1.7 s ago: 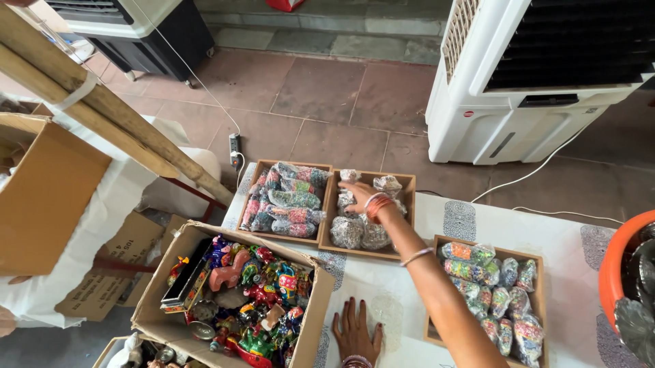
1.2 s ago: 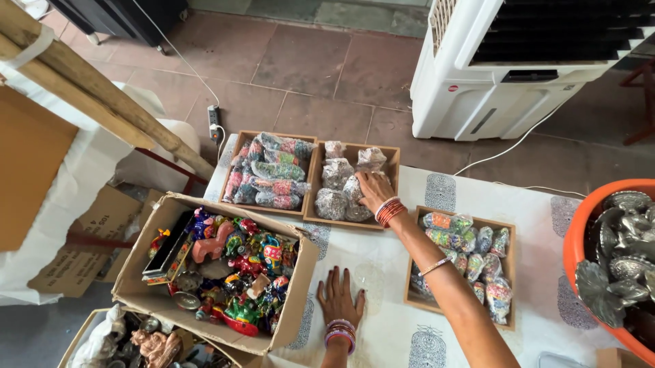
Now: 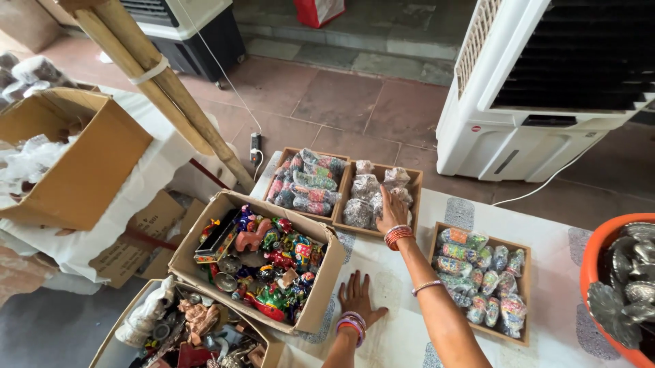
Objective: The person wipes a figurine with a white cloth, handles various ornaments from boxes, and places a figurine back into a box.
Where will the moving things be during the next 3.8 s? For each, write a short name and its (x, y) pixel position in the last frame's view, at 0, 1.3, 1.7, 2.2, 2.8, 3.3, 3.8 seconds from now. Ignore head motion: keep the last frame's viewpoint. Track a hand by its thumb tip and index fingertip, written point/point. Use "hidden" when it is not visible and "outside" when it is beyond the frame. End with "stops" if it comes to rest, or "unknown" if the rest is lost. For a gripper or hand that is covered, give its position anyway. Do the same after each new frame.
left hand: (386, 311)/(363, 273) outside/(354, 359) outside/(350, 361) outside/(350, 361) outside outside outside
right hand: (377, 218)/(383, 183) outside outside outside outside outside outside

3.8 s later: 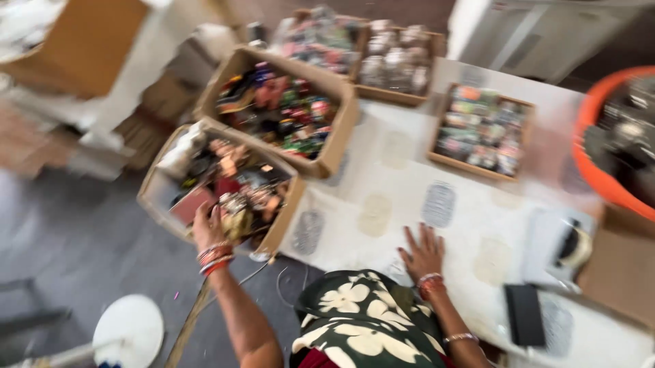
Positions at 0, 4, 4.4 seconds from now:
left hand: (218, 209)/(207, 202) (295, 195)/(274, 180) (301, 87)/(294, 74)
right hand: (398, 247)/(406, 225) (397, 210)/(399, 188) (438, 172)/(456, 162)

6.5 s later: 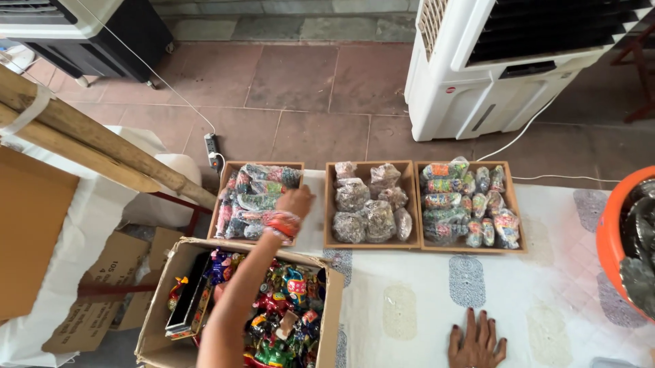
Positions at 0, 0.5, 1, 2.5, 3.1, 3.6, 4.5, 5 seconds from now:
cardboard tray of wrapped silver figurines: (370, 204) (370, 204) (344, 211) stops
cardboard tray of small wrapped colorful figurines: (469, 205) (469, 205) (469, 205) (469, 204) (483, 205) (509, 217) (437, 207) (442, 220)
left hand: (313, 195)/(305, 196) (325, 202)/(321, 195) (303, 193)/(298, 163) (448, 250)/(465, 239) (459, 252)/(472, 248) (490, 264)/(499, 258) (405, 254)/(409, 245) outside/(405, 358)

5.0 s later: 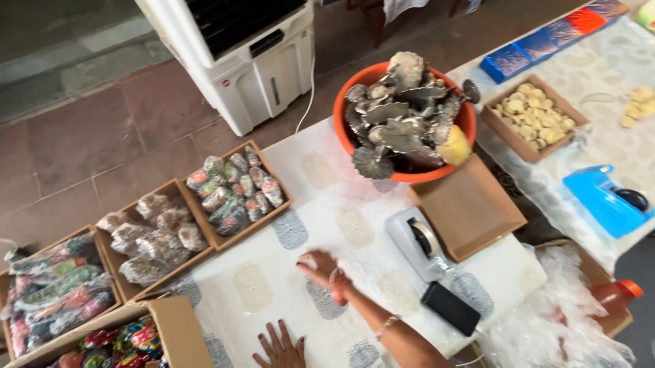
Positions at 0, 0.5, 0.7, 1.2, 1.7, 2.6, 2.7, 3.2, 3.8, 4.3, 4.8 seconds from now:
empty cardboard tray: (467, 208) (467, 208) (460, 210) (539, 220) (370, 177) (337, 209) (338, 207) (337, 209) (336, 204) (345, 205) (348, 203)
left hand: (303, 334)/(280, 319) (301, 334)/(276, 319) (297, 334)/(274, 319) (300, 342)/(276, 327) (298, 341)/(279, 328) (296, 340)/(280, 327) (297, 341)/(280, 328) (295, 338)/(279, 326) (269, 224)/(268, 214) (280, 225)/(276, 219) (336, 238)/(305, 222)
right hand: (305, 266)/(309, 248) (477, 217)/(515, 226) (464, 240)/(472, 238) (561, 229)/(580, 239) (414, 214)/(404, 208) (352, 240)/(350, 241) (348, 233)/(347, 234) (354, 237)/(382, 235) (354, 233)/(384, 226) (371, 230)/(389, 220) (431, 174)/(431, 180)

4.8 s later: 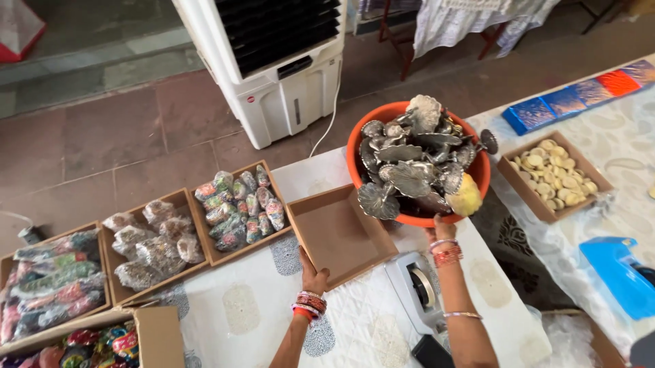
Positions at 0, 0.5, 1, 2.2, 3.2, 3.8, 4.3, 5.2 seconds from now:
empty cardboard tray: (341, 235) (325, 219) (327, 196) (321, 189) (318, 184) stops
orange basin of metal ornaments: (419, 164) (423, 168) (424, 158) (425, 165) (426, 169) (425, 169) (401, 185) (401, 185)
left hand: (325, 268)/(297, 246) (316, 252)/(286, 224) (305, 220)/(291, 216) (324, 227)/(321, 226) (319, 221)/(318, 219) (315, 224)/(318, 220) (299, 308)/(286, 285) outside
right hand: (436, 213)/(435, 219) (463, 213)/(470, 211) (464, 206)/(470, 199) (464, 208)/(471, 204) (451, 219)/(464, 221) (449, 222)/(463, 220) (412, 230)/(447, 228) outside

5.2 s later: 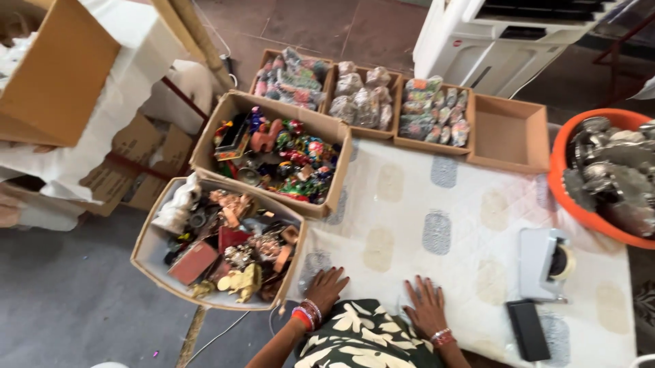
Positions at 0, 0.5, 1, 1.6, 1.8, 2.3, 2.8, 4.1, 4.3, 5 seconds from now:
white cloth: hidden (442, 278) (447, 268) (469, 268) (471, 274) (475, 280) (477, 278) (446, 277) stops
small copper deity figurine: (272, 250) (272, 250) (272, 250) (272, 250) (272, 250) (268, 241) (346, 239) (369, 238) stops
left hand: (338, 296)/(347, 277) (331, 295)/(336, 288) (321, 272)/(325, 263) (254, 267)/(236, 260) (286, 246)/(256, 239) (282, 244)/(239, 230) (339, 227)/(338, 221) (307, 224)/(310, 216) (261, 229)/(239, 226) (249, 239)/(221, 230)
right hand: (402, 303)/(406, 280) (458, 264)/(455, 267) (439, 271)/(459, 245) (470, 264)/(474, 263) (471, 268)/(476, 268) (472, 278)/(482, 279) (476, 276)/(483, 277) (447, 284)/(449, 278) stops

